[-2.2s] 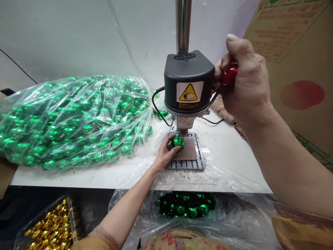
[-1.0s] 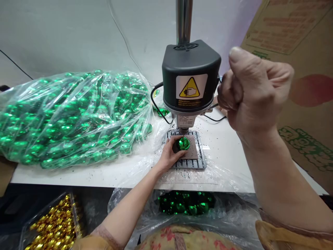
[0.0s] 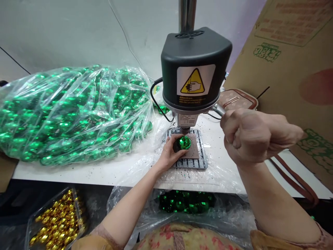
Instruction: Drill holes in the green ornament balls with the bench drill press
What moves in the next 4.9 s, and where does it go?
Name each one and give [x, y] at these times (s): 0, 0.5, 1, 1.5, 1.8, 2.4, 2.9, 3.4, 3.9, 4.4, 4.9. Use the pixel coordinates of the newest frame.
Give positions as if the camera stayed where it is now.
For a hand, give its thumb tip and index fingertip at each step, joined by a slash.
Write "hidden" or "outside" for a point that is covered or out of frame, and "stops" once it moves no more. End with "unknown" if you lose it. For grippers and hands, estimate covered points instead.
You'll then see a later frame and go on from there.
drill press feed lever with red knob: [221, 112] [220, 116] [219, 118] [223, 107] [225, 104] [219, 116] [217, 120] [220, 106] [221, 99] stops
green ornament ball: [185, 142] [185, 143] [185, 143] [184, 142] [184, 143] [185, 143] [185, 143] [185, 143] [189, 179] hidden hidden
left hand: [188, 150]/[183, 138] [188, 150]/[183, 138] [187, 150]/[183, 138] [188, 149]/[183, 137] [188, 150]/[183, 137] [188, 150]/[184, 138] [188, 150]/[184, 138] [188, 150]/[183, 137] [192, 194]/[197, 185] [160, 144]/[166, 139] [147, 128]/[147, 121]
right hand: [240, 117]/[246, 146] [227, 133]/[244, 152] [220, 140]/[238, 155] [236, 84]/[245, 123] [240, 45]/[251, 98] [224, 130]/[245, 152] [213, 141]/[239, 159] [244, 62]/[256, 105] [237, 40]/[251, 75] [237, 43]/[248, 77] [238, 38]/[242, 80]

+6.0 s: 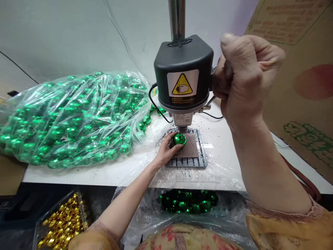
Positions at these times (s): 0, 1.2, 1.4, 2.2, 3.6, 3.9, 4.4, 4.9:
drill press feed lever with red knob: [212, 99] [210, 110] [210, 110] hidden [209, 103] [209, 105] [213, 105] [214, 105]
green ornament ball: [147, 120] [147, 120] [147, 120] [147, 120] [148, 123] [159, 138] [177, 143] [183, 142]
left hand: [182, 144]/[178, 133] [188, 149]/[183, 137] [188, 149]/[182, 137] [188, 149]/[182, 137] [152, 122]/[148, 116] [158, 129]/[162, 128] [180, 147]/[175, 135] [185, 146]/[180, 135]
right hand: [222, 34]/[230, 77] [226, 105]/[235, 137] [225, 114]/[240, 139] unknown

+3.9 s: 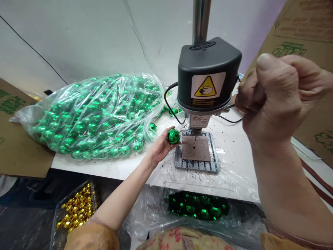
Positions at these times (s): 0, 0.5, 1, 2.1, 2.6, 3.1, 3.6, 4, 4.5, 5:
drill press feed lever with red knob: [232, 106] [237, 106] [238, 106] [232, 112] [232, 116] [231, 112] [231, 108] [230, 108] [233, 107] [235, 106]
green ornament ball: [174, 137] [190, 143] [196, 143] [197, 144] [197, 144] [197, 144] [200, 204] hidden hidden hidden
green ornament ball: [153, 127] [153, 127] [153, 127] [153, 127] [153, 127] [153, 127] [153, 127] [151, 125] [164, 127] [189, 143]
left hand: [171, 128]/[175, 128] [191, 148]/[186, 136] [197, 148]/[191, 136] [201, 150]/[195, 138] [201, 149]/[194, 138] [202, 149]/[194, 138] [207, 220]/[206, 199] [153, 127]/[156, 125] [168, 130]/[166, 120] [191, 145]/[186, 136]
right hand: [261, 58]/[258, 99] [259, 54]/[261, 99] [258, 57]/[267, 99] [253, 115]/[265, 140] [239, 126]/[257, 147] unknown

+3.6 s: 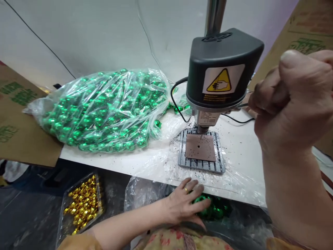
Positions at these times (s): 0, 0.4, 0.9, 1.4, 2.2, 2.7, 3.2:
drill press feed lever with red knob: [245, 105] [244, 105] [247, 105] [250, 104] [252, 105] [247, 109] [243, 113]
green ornament ball: [157, 124] [154, 122] [168, 124] [194, 141] [202, 143] stops
left hand: [208, 220]/[209, 198] [157, 124]/[160, 122] [172, 127]/[170, 117] [195, 144]/[190, 134] [204, 147]/[199, 136] stops
right hand: [282, 57]/[281, 97] [284, 57]/[278, 98] [282, 56]/[278, 101] [281, 55]/[284, 100] [290, 48]/[285, 102] unknown

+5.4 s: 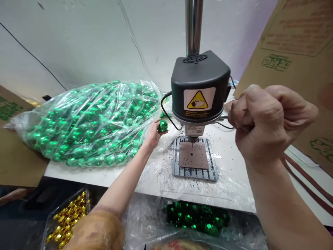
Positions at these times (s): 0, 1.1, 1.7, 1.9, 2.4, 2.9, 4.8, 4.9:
drill press feed lever with red knob: [225, 117] [230, 122] [230, 122] [228, 125] [227, 125] [226, 126] [223, 116] [223, 116]
green ornament ball: [163, 126] [189, 147] [194, 151] [194, 151] [194, 151] [194, 150] hidden hidden
left hand: [163, 120]/[162, 119] [192, 152]/[186, 141] [198, 156]/[191, 145] [198, 156]/[191, 145] [198, 156]/[191, 145] [198, 156]/[192, 145] [166, 117]/[165, 116] [164, 119]/[164, 118]
right hand: [244, 91]/[252, 125] [248, 87]/[256, 124] [247, 89]/[255, 124] [244, 104]/[253, 138] [237, 132]/[248, 155] [232, 140]/[249, 159] [245, 92]/[253, 125] [246, 92]/[254, 125]

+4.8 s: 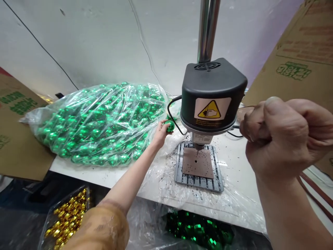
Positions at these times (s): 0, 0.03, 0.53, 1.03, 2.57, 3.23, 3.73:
drill press feed lever with red knob: [236, 127] [236, 127] [238, 133] [242, 136] [238, 136] [237, 137] hidden
green ornament ball: [169, 126] [168, 128] [183, 155] [193, 154] [199, 159] stops
left hand: [171, 120]/[170, 120] [169, 123]/[169, 122] [183, 153]/[180, 146] [196, 158]/[187, 149] [203, 167]/[197, 151] stops
right hand: [263, 104]/[271, 140] [264, 103]/[272, 139] [269, 100]/[272, 137] [273, 99]/[275, 138] [260, 138]/[271, 169] [247, 151]/[266, 176] unknown

